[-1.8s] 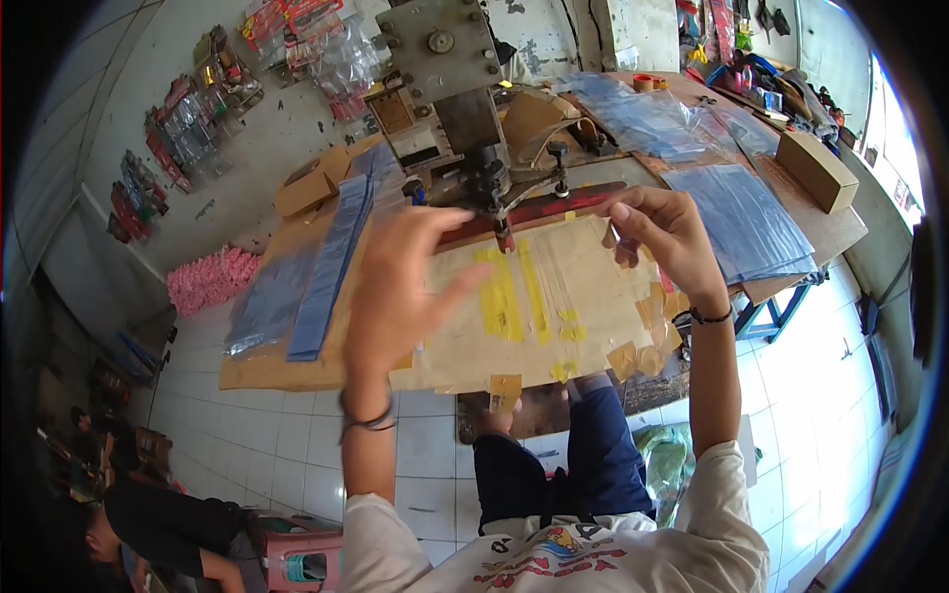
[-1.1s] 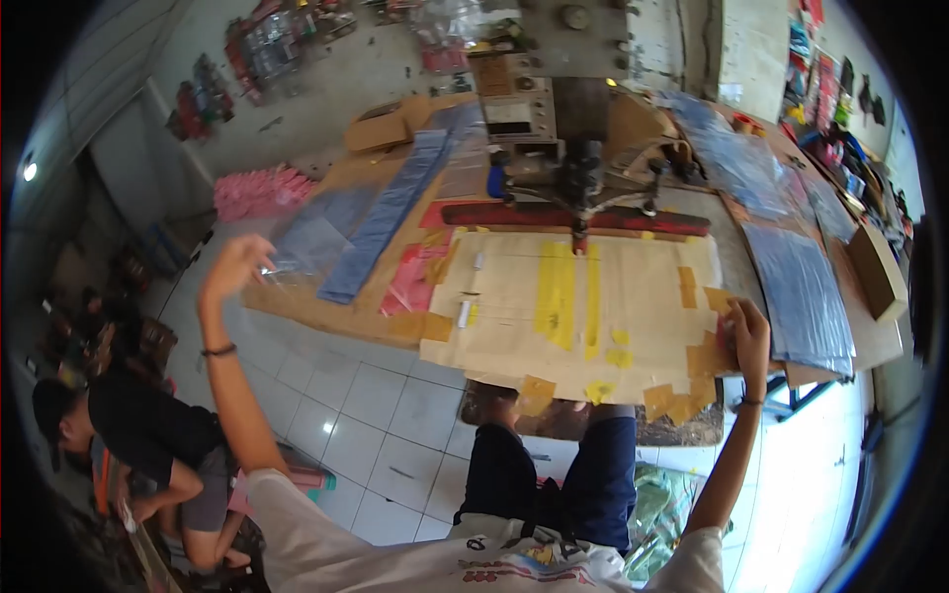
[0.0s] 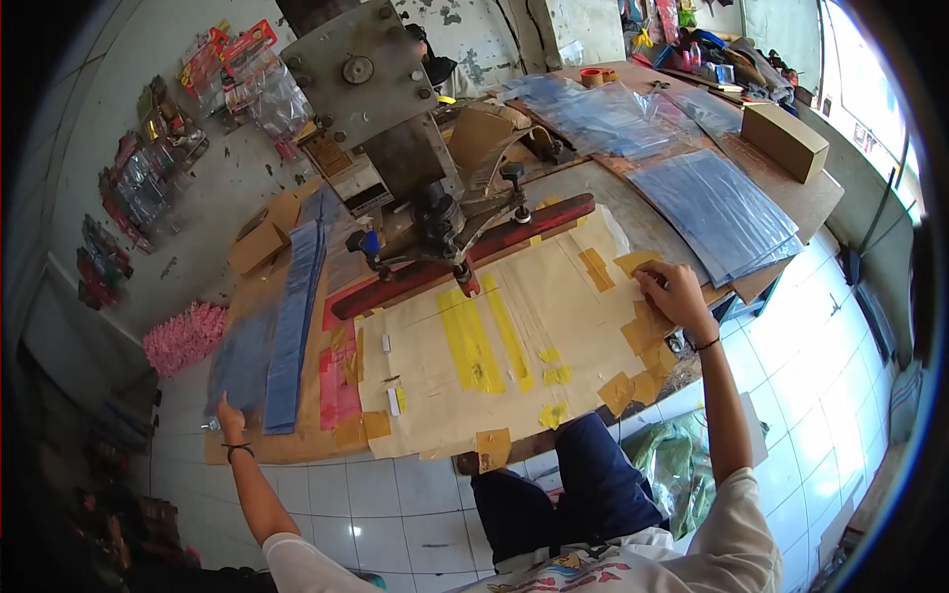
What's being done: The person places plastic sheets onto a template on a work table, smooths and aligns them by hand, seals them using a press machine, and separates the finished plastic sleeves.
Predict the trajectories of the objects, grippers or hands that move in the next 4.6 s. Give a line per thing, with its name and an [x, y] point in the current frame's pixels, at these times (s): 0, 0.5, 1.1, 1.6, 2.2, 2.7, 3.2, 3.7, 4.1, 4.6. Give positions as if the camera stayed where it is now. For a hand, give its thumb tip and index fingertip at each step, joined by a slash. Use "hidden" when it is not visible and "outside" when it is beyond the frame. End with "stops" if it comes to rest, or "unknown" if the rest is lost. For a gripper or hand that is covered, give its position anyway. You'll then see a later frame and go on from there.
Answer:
left hand: [228, 409]/[224, 391] [271, 376]/[257, 383] [261, 377]/[245, 381] stops
right hand: [643, 276]/[643, 277] [631, 184]/[632, 166] [629, 181]/[632, 167] [628, 177]/[629, 166] [629, 177]/[629, 167] [627, 174]/[629, 166] [627, 179]/[632, 173] [626, 176]/[628, 168] [628, 178]/[628, 172] [633, 166]/[635, 164]

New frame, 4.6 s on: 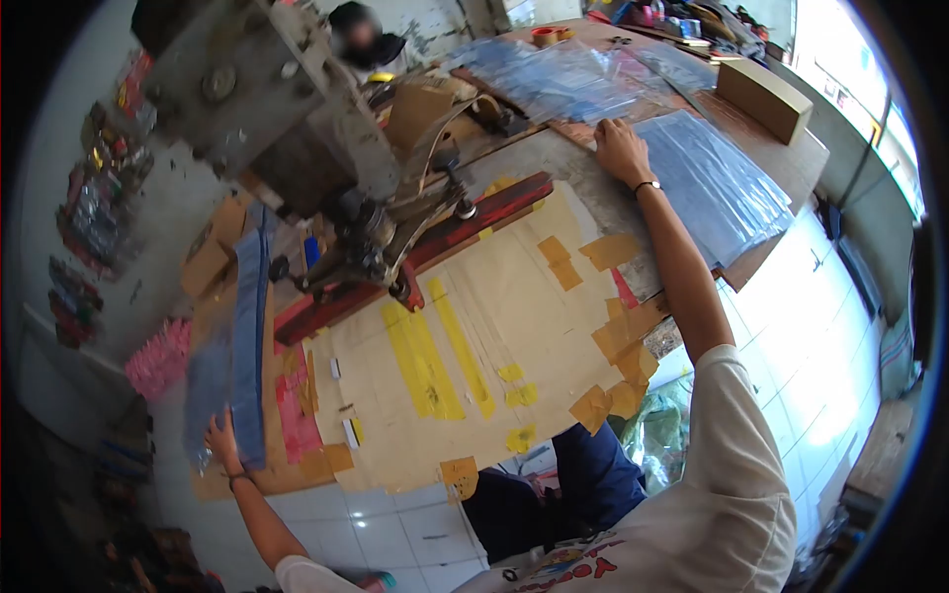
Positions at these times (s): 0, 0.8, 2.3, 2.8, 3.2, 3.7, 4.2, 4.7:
clear plastic sheet: [712, 181] [674, 127] [404, 540] [485, 498] [461, 465] [469, 478] [459, 449] [463, 428]
left hand: [227, 410]/[213, 413] [561, 462]/[565, 446] [457, 483]/[429, 422] [402, 459]/[418, 443] [385, 460]/[391, 438] [392, 461]/[407, 437] [393, 455]/[375, 420] [432, 438]/[431, 421]
right hand: [597, 133]/[599, 130] [714, 40]/[709, 35] [249, 459]/[219, 418] [491, 353]/[477, 348] [489, 430]/[490, 396] [524, 472]/[443, 439] [500, 438]/[470, 395] [487, 417]/[462, 369]

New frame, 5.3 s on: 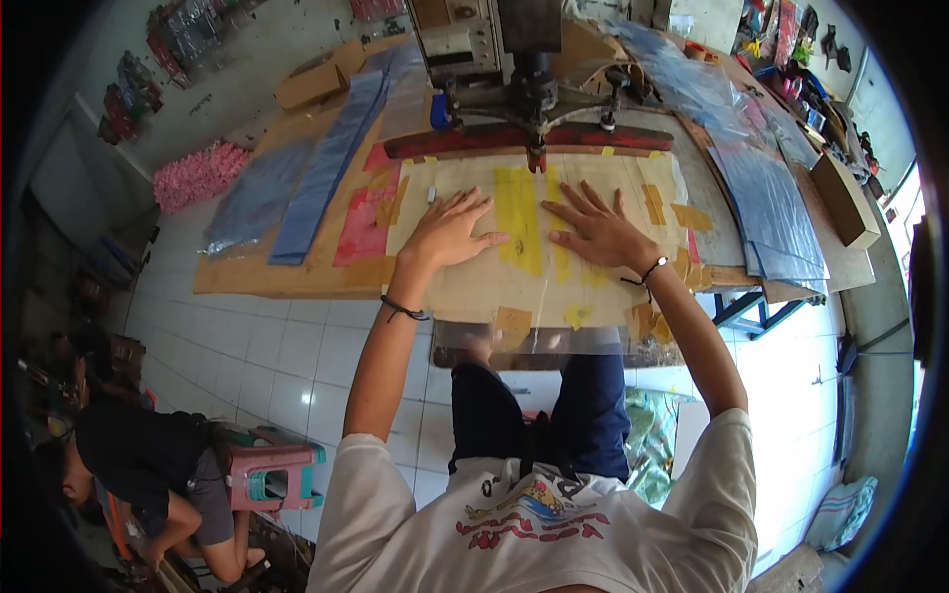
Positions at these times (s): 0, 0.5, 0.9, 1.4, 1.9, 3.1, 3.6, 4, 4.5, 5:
clear plastic sheet: [531, 267] [523, 229] [528, 229] [527, 236] [520, 232] [528, 241] stops
left hand: [502, 237]/[486, 197] [482, 204]/[466, 172] [485, 198]/[466, 166] [475, 187]/[465, 166] [446, 212]/[442, 191] [432, 280]/[428, 251] [440, 291]/[421, 256] stops
right hand: [553, 237]/[549, 202] [555, 200]/[561, 174] [559, 192]/[574, 167] [566, 183]/[575, 163] [575, 207]/[570, 201] [641, 213]/[635, 211] stops

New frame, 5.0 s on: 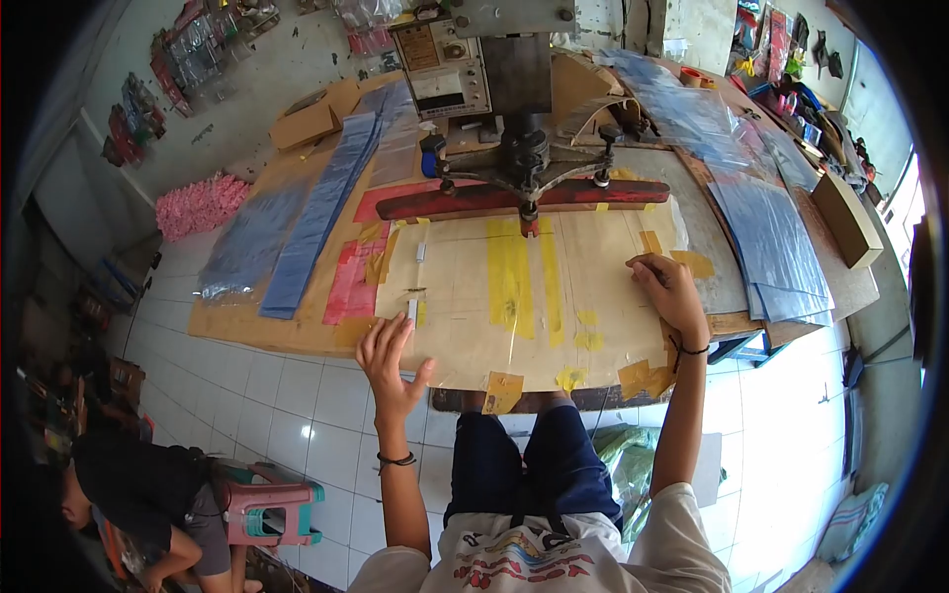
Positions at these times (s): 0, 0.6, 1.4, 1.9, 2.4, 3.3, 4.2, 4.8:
clear plastic sheet: [522, 299] [523, 301] [506, 305] [503, 304] [522, 330] [535, 321] [536, 318] [522, 300]
right hand: [638, 267]/[633, 265] [638, 266]/[634, 265] [556, 291]/[559, 256] [540, 293]/[542, 256] [582, 285]/[580, 251] [582, 301]/[566, 259] [617, 304]/[625, 266] [562, 250]/[563, 222]

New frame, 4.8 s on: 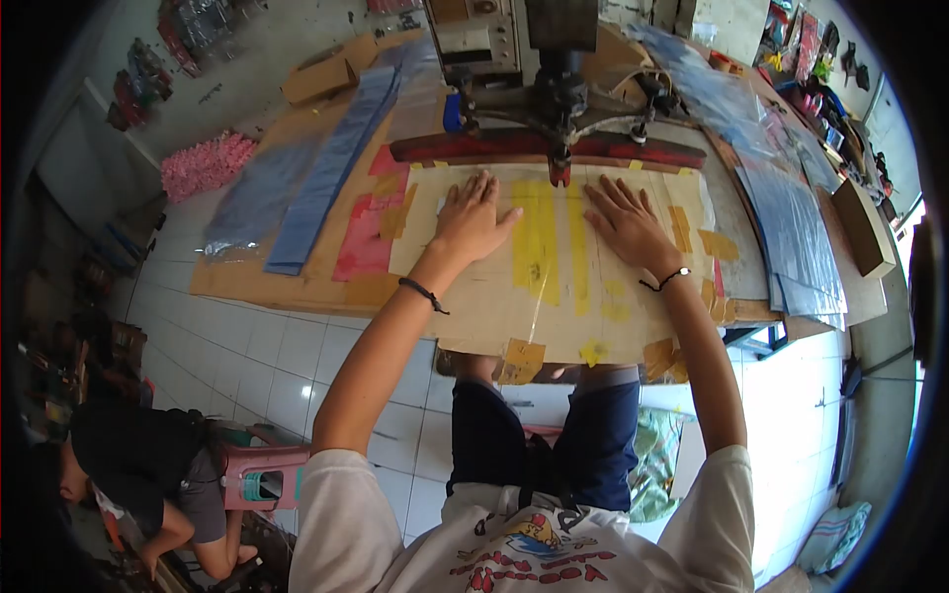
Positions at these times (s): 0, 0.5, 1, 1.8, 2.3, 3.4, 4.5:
left hand: [514, 209]/[489, 176] [513, 198]/[483, 165] [513, 200]/[481, 166] [507, 199]/[473, 166] [502, 198]/[469, 165] [499, 196]/[470, 166] [487, 228]/[466, 198]
right hand: [590, 215]/[593, 186] [587, 201]/[587, 175] [588, 202]/[595, 174] [610, 203]/[611, 180] [606, 209]/[613, 181] [606, 209]/[613, 181] [644, 250]/[641, 223]

